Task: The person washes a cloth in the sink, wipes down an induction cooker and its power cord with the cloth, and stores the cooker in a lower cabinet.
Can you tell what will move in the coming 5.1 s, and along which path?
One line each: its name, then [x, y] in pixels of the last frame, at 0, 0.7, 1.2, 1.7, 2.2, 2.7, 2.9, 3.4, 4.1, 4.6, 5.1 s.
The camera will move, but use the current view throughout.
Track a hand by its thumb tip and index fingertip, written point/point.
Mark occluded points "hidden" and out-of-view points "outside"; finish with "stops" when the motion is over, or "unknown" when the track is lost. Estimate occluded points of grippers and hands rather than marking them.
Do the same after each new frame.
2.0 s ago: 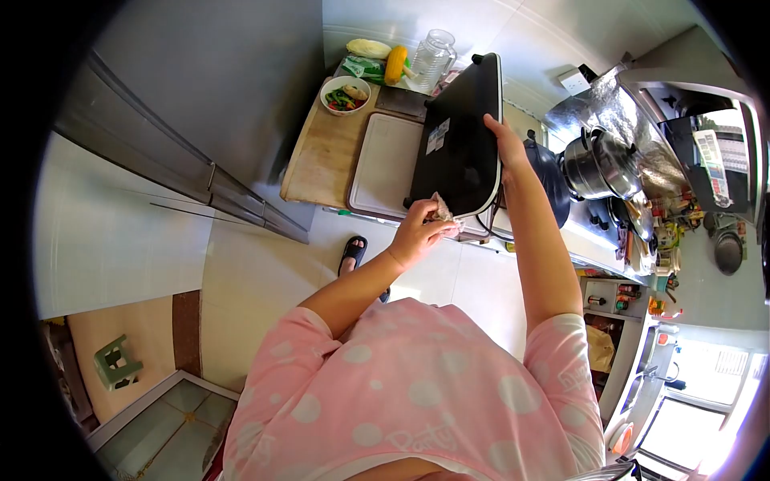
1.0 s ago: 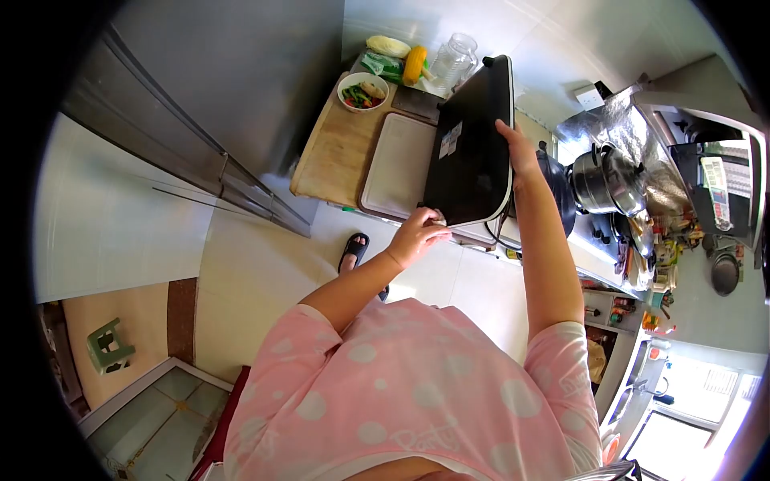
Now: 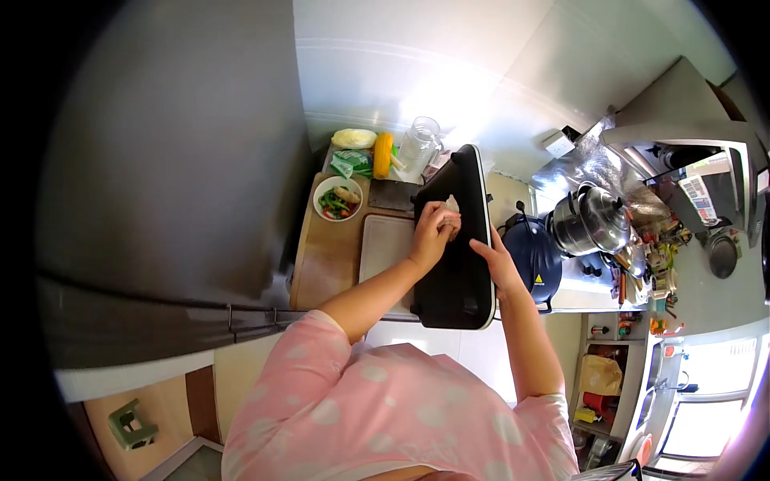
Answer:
black induction cooker: [457, 244] [464, 228] [471, 248] [474, 246] [477, 243] [479, 246] [479, 247] [479, 244] [474, 248] stops
crumpled whitish cloth: [451, 208] [426, 185] [419, 194] [438, 193] [488, 166] [510, 186] [497, 169] [454, 179] [419, 211] [423, 216] [432, 208]
left hand: [451, 222]/[454, 217] [424, 183]/[425, 174] [413, 186]/[411, 181] [438, 193]/[439, 196] [475, 169]/[485, 164] [504, 188]/[508, 190] [486, 167]/[495, 165] [448, 187]/[455, 180] [411, 214]/[415, 206] [420, 216]/[421, 216] [429, 213]/[430, 205]
right hand: [472, 243]/[478, 220] [488, 252]/[508, 222] [506, 286]/[523, 248] [504, 284]/[520, 250] [501, 282]/[520, 248] [501, 282]/[521, 247] [503, 283]/[521, 248] [504, 281]/[520, 246] [504, 281]/[523, 247] [499, 280]/[520, 247] [493, 282]/[515, 248]

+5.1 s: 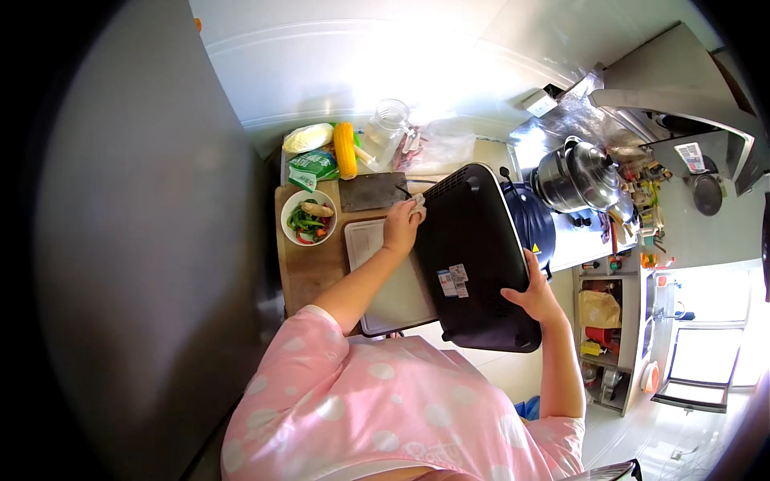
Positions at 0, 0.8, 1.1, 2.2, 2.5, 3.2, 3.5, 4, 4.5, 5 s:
black induction cooker: [476, 257] [478, 260] [478, 266] [420, 307] [406, 305] [402, 273] [409, 272] [407, 272] [407, 271] [419, 281]
crumpled whitish cloth: [417, 207] [463, 193] [476, 220] [412, 344] [377, 340] [364, 291] [368, 288] [353, 290] [349, 292] [455, 320]
left hand: [415, 214]/[414, 203] [456, 201]/[455, 185] [467, 228]/[469, 207] [388, 317]/[372, 290] [369, 319]/[344, 291] [352, 286]/[352, 270] [357, 283]/[360, 276] [354, 281]/[343, 275] [352, 282]/[341, 280] [421, 297]/[423, 282]
right hand: [505, 292]/[522, 249] [501, 293]/[520, 250] [497, 295]/[518, 252] [386, 332]/[398, 274] [365, 348]/[368, 292] [432, 311]/[445, 277] [441, 312]/[454, 276] [442, 312]/[455, 277] [447, 307]/[455, 278] [437, 303]/[436, 274]

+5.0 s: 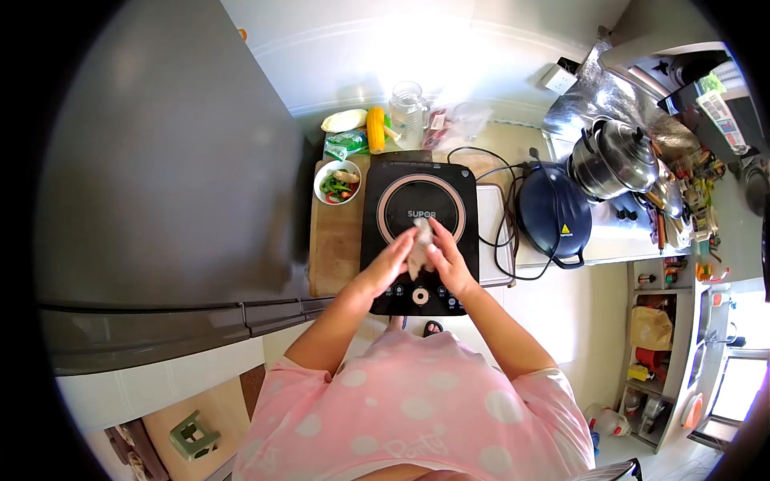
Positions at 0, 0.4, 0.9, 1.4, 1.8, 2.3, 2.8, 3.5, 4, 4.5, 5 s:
black induction cooker: [420, 234] [420, 234] [423, 240] [435, 245] stops
crumpled whitish cloth: [419, 247] [448, 253] [465, 261] [465, 261] [464, 253] [464, 184] [420, 222] [458, 186] [455, 186] [453, 198] [438, 227]
left hand: [406, 236]/[419, 231] [357, 254]/[353, 248] [364, 256]/[367, 256] [377, 265]/[380, 265] [382, 261]/[378, 253] [384, 261]/[377, 245] [383, 260]/[377, 246] [390, 255]/[372, 239] [397, 255]/[374, 236] stops
right hand: [427, 250]/[430, 223] [451, 257]/[457, 234] [472, 264]/[477, 251] [485, 265]/[489, 255] [460, 270]/[466, 244] [440, 207]/[449, 185] [424, 250]/[411, 235] [459, 206]/[450, 193] [453, 211]/[450, 196] [454, 221]/[450, 205] [428, 268]/[428, 241]

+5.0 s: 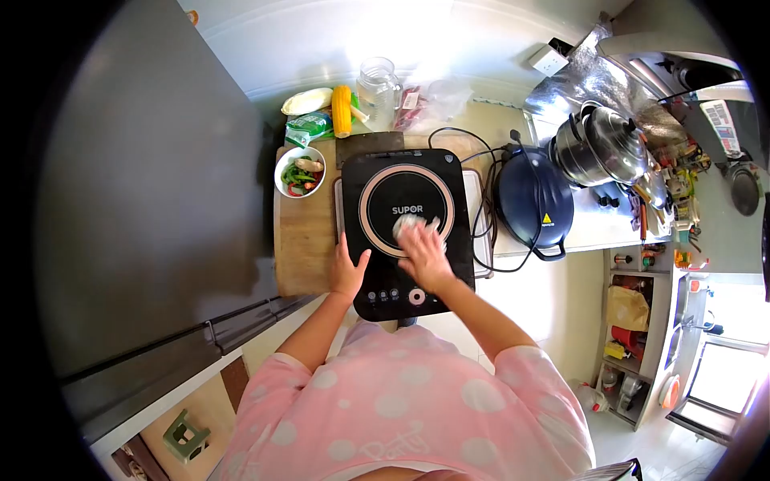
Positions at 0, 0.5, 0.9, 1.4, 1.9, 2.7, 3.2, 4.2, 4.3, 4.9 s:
black induction cooker: [408, 231] [408, 231] [408, 231] [408, 231] [408, 231] [405, 228] [389, 217] [396, 205] stops
crumpled whitish cloth: [413, 227] [463, 182] [410, 157] [372, 232] [392, 294] [467, 306] [445, 299] [502, 241] [509, 220] [479, 156]
black power cord with plug: [478, 154] [478, 154] [478, 154] [478, 154] [478, 154] [478, 154] [478, 154] [478, 154] [478, 154] [463, 160]
left hand: [367, 252]/[342, 232] [368, 252]/[342, 231] [368, 252]/[342, 230] [347, 247]/[347, 233] [352, 243]/[343, 227] [353, 275]/[346, 266] [332, 251]/[323, 243] [351, 237]/[341, 209] [364, 237]/[355, 210] [411, 255]/[397, 222]
right hand: [401, 265]/[401, 236] [432, 205]/[449, 180] [378, 176]/[388, 148] [365, 267]/[353, 244] [392, 330]/[375, 313] [468, 282]/[472, 274] [440, 287]/[447, 277] [499, 217]/[509, 225] [505, 200]/[512, 200] [476, 144]/[476, 143]

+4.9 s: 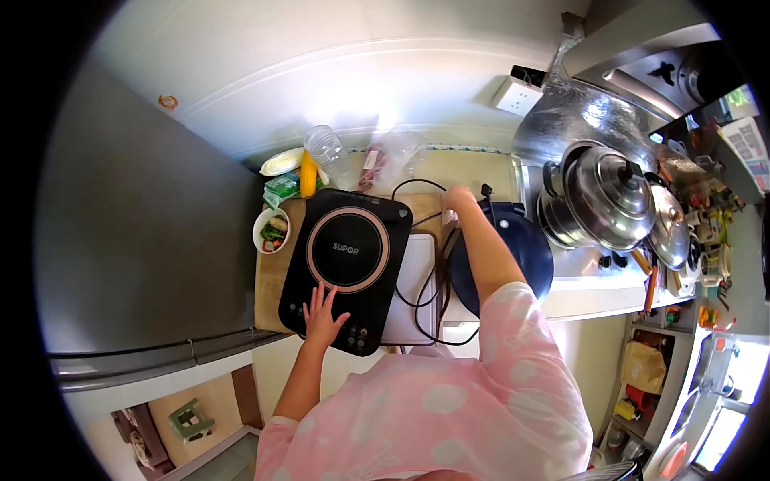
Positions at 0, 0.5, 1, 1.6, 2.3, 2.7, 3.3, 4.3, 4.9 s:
crumpled whitish cloth: [450, 213] [456, 209] [476, 252] [506, 301] [533, 299] [528, 289] [347, 374] [308, 414] [295, 417]
black power cord with plug: [431, 218] [435, 215] [444, 239] [469, 270] [419, 300] [394, 324] [404, 341] [362, 406] [340, 432]
left hand: [346, 318]/[334, 288] [346, 315]/[334, 286] [418, 284]/[418, 257] [468, 278]/[471, 269] [396, 220]/[406, 213] [371, 250]/[380, 245] [347, 363]/[357, 355] [301, 408]/[308, 401] [289, 431]/[274, 432]
right hand: [445, 201]/[449, 199] [437, 195]/[441, 192] [457, 248]/[457, 228] [501, 293]/[492, 274] [537, 280]/[546, 273] [531, 275]/[531, 272] [355, 393]/[336, 369] [305, 406]/[298, 401] [293, 414]/[288, 416]

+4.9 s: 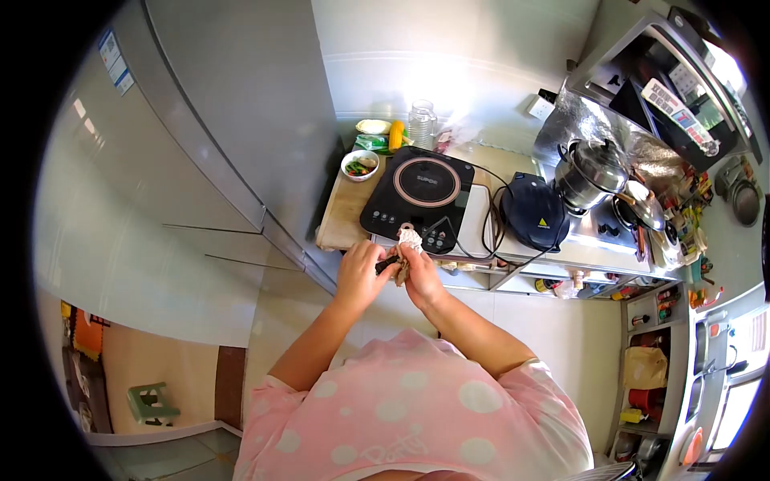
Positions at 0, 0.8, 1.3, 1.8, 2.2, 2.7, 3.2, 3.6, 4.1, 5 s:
crumpled whitish cloth: [405, 250] [498, 224] [489, 233] [504, 206] [504, 173] [494, 169] [488, 174] [466, 173] [465, 167] [483, 180]
black power cord with plug: [461, 249] [434, 261] [465, 269] [499, 213] [496, 200] [486, 189] [491, 190] [477, 190] [481, 188] [501, 203]
left hand: [394, 265]/[381, 259] [336, 318]/[330, 316] [398, 298]/[398, 289] [496, 215]/[498, 230] [486, 229]/[484, 240] [487, 210]/[490, 216] [492, 203]/[497, 205] [481, 207]/[487, 211] [474, 206]/[482, 211] [485, 209]/[490, 213]
right hand: [406, 243]/[396, 250] [512, 211]/[502, 213] [504, 217]/[496, 221] [512, 190]/[506, 192] [508, 160]/[503, 163] [494, 158]/[493, 162] [484, 163]/[482, 165] [462, 165]/[464, 173] [460, 166]/[460, 166] [483, 180]/[486, 180]

